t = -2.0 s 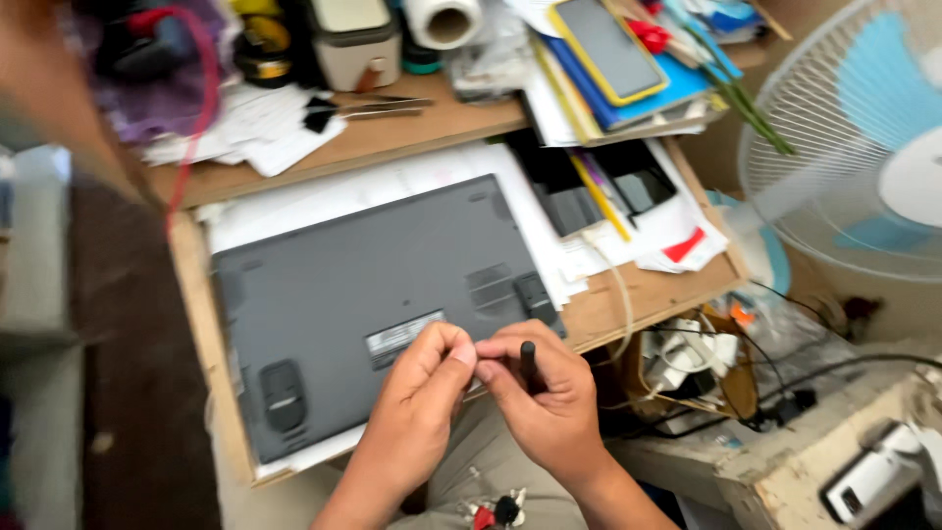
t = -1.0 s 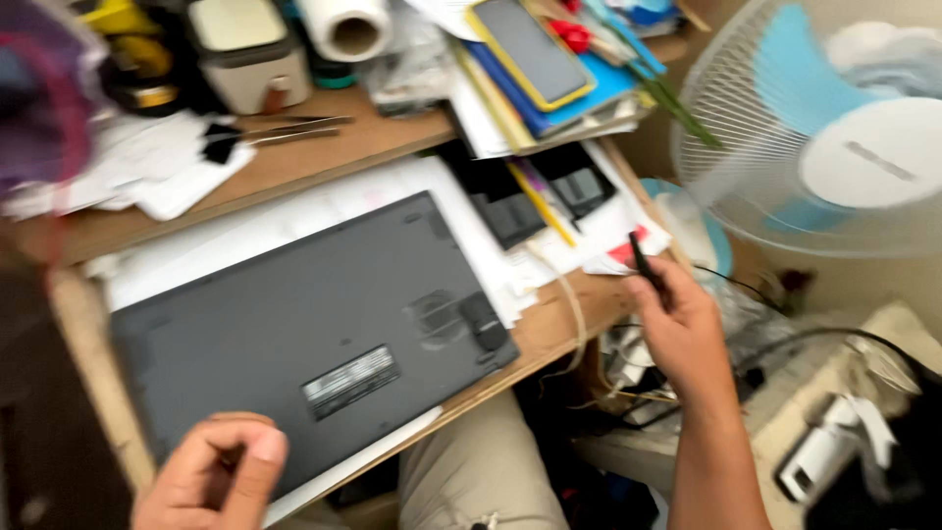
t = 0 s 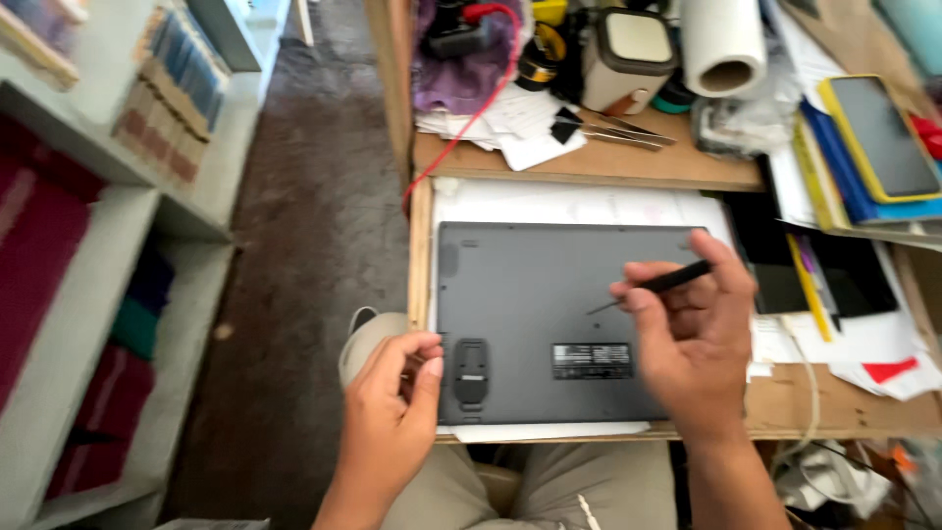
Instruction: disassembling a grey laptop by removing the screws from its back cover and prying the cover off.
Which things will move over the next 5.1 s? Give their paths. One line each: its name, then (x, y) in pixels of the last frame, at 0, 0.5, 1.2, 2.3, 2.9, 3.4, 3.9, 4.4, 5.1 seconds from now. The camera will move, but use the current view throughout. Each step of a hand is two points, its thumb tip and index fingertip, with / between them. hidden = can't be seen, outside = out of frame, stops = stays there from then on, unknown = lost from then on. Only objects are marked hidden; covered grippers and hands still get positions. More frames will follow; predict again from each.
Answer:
black precision screwdriver: (658, 284) (664, 301) (637, 311) (648, 309) (646, 314) (809, 296) (826, 285) (793, 272) (800, 275)
left hand: (432, 364)/(440, 343) (450, 353)/(458, 335) (610, 331)/(627, 322) (619, 325)/(614, 321) (594, 316)/(611, 308) (599, 326)/(614, 312) (607, 341)/(623, 318) stops
right hand: (637, 293)/(689, 242) (648, 311)/(700, 260) (646, 304)/(638, 275) (631, 316)/(642, 272) (611, 318)/(622, 300) (759, 307)/(871, 254) (783, 289)/(927, 253) (766, 278)/(866, 235) (807, 256)/(818, 235)

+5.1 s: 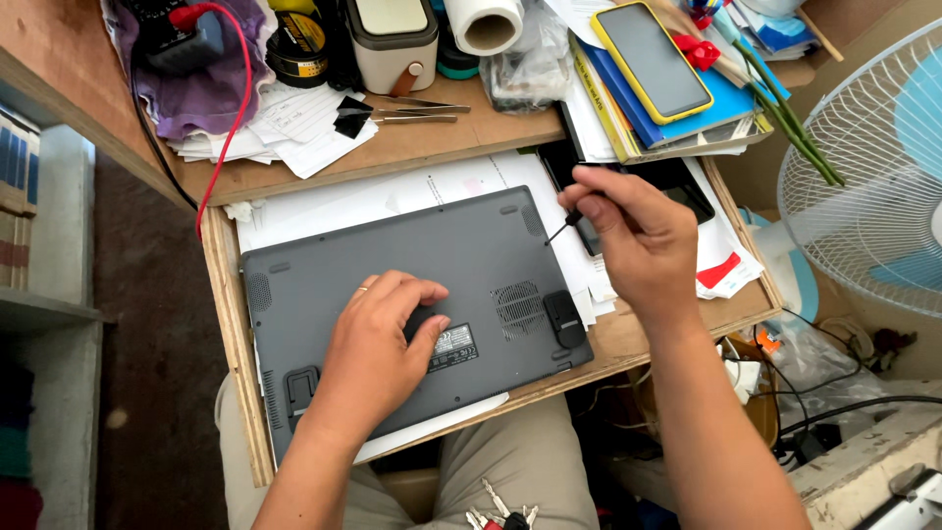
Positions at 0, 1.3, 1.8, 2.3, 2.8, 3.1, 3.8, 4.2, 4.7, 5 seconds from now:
black precision screwdriver: (574, 216) (579, 212) (578, 206) (579, 209) (621, 207) (685, 213) (807, 250) (933, 275) outside (830, 278)
left hand: (440, 323)/(444, 302) (563, 234)/(576, 230) (560, 233)/(567, 228) (550, 240)/(554, 229) (547, 243)/(545, 243) (538, 237)/(535, 241) (533, 240)/(533, 244) (662, 289)/(680, 294) (675, 314)/(704, 310) (650, 339)/(654, 344)
right hand: (575, 197)/(577, 174) (587, 197)/(585, 170) (598, 197)/(603, 145) (550, 219)/(562, 202) (583, 221)/(600, 190) (638, 223)/(662, 196) (760, 250)/(789, 231) (863, 266)/(902, 249) (881, 291)/(918, 277) (772, 277)/(835, 244)

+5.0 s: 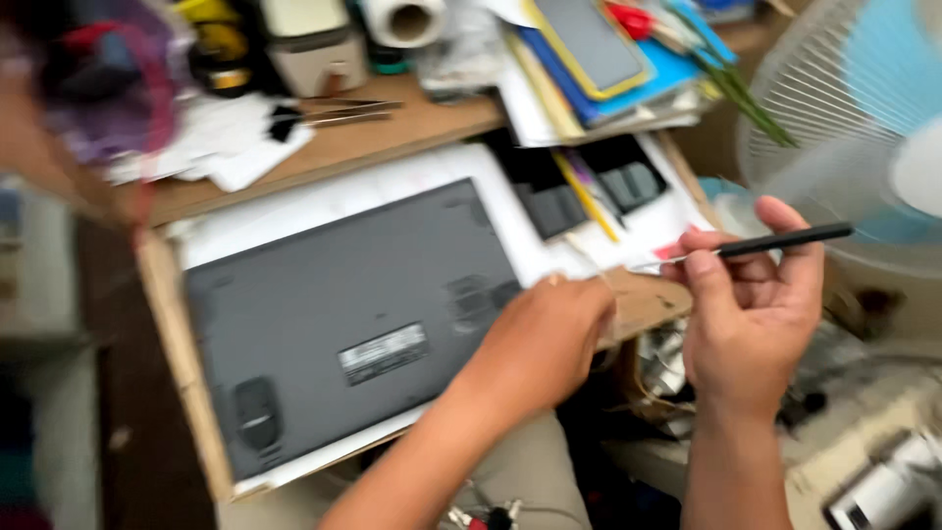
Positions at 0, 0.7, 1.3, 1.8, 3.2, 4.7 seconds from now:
black precision screwdriver: (758, 244) (155, 308) (127, 325) (60, 353) (141, 311) (306, 257)
left hand: (590, 321)/(595, 326) (165, 395)/(134, 368) (174, 378)/(151, 343) (164, 369)/(137, 333) (157, 356)/(159, 342) (198, 320)/(208, 327)
right hand: (702, 248)/(763, 209) (167, 335)/(136, 254) (147, 342)/(96, 297) (65, 335)/(7, 321) (137, 337)/(110, 309) (299, 287)/(276, 277)

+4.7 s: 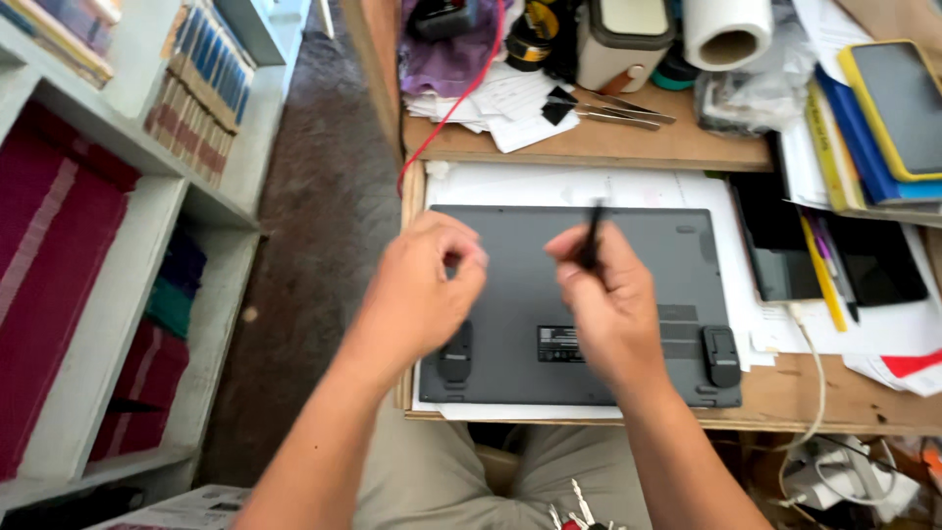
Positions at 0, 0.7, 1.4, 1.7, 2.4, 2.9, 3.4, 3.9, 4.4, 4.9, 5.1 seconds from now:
black precision screwdriver: (590, 243) (904, 377) (922, 416) outside (563, 172) (451, 167) (422, 180) (407, 172) (416, 167) (438, 174) (443, 180)
left hand: (472, 261)/(473, 270) (680, 330)/(683, 334) (514, 306)/(520, 309) (501, 301)/(507, 307) (404, 241)/(420, 219) (425, 239)/(427, 209) (422, 240)/(428, 212) (416, 205)/(425, 180) (440, 207)/(434, 202) (426, 216)/(428, 213) (427, 216)/(425, 215)
right hand: (569, 266)/(556, 250) (865, 375)/(861, 368) (891, 409)/(885, 410) outside (543, 196)/(606, 109) (446, 179)/(457, 117) (405, 178)/(401, 145) (413, 157)/(383, 129) (414, 170)/(397, 124) (417, 202)/(419, 177) (422, 200)/(424, 177)

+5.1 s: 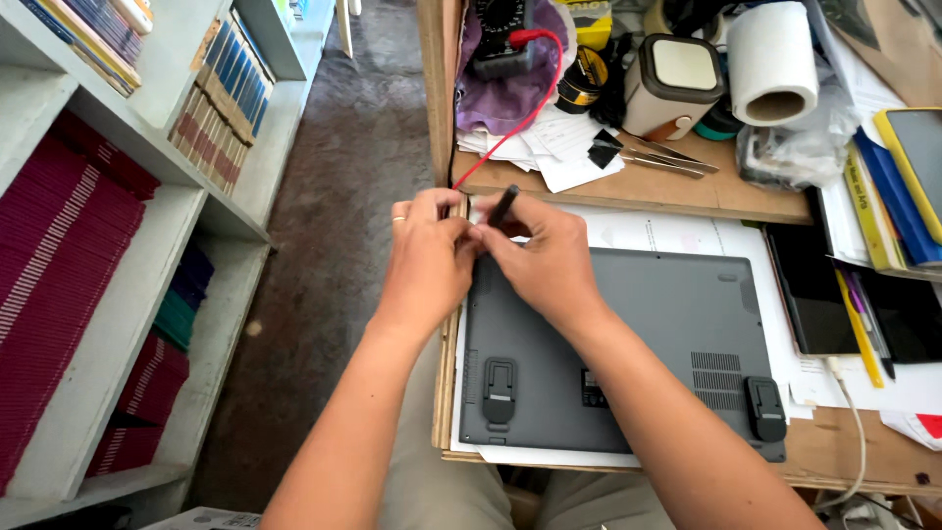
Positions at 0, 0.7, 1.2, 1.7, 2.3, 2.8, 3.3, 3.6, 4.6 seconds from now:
black precision screwdriver: (499, 211) (697, 281) (896, 414) outside (878, 270) (594, 208) (571, 223) (563, 225) (585, 219)
left hand: (473, 244)/(471, 242) (601, 255)/(594, 267) (841, 367)/(835, 366) (731, 354)/(739, 358) (493, 241)/(524, 205) (527, 269)/(550, 240) (531, 267)/(552, 250) (531, 263)/(551, 248) (539, 256)/(545, 253)
right hand: (476, 229)/(481, 207) (668, 284)/(660, 269) (880, 376)/(873, 373) outside (840, 285)/(836, 268) (588, 217)/(613, 162) (553, 223)/(566, 188) (553, 216)/(546, 184) (551, 241)/(559, 211)

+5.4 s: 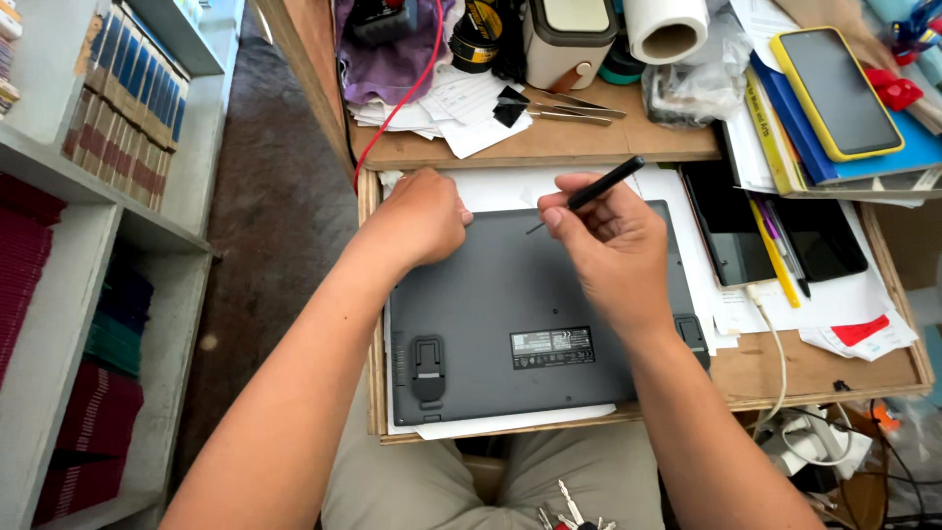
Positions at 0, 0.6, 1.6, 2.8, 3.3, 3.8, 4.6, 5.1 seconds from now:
black precision screwdriver: (593, 190) (596, 206) (911, 382) (634, 161) (617, 175) (607, 176) (599, 177) (612, 177)
left hand: (460, 217)/(453, 227) (473, 214)/(462, 207) (616, 291)/(613, 286) (543, 224)/(569, 194) (554, 229)/(581, 203) (557, 224)/(580, 202) (578, 203)/(579, 202) (575, 211)/(578, 213)
right hand: (546, 212)/(558, 183) (559, 226)/(563, 205) (882, 377)/(879, 367) (626, 177)/(671, 102) (598, 172)/(619, 138) (614, 150)/(612, 122) (578, 193)/(589, 174) (584, 192)/(595, 175)

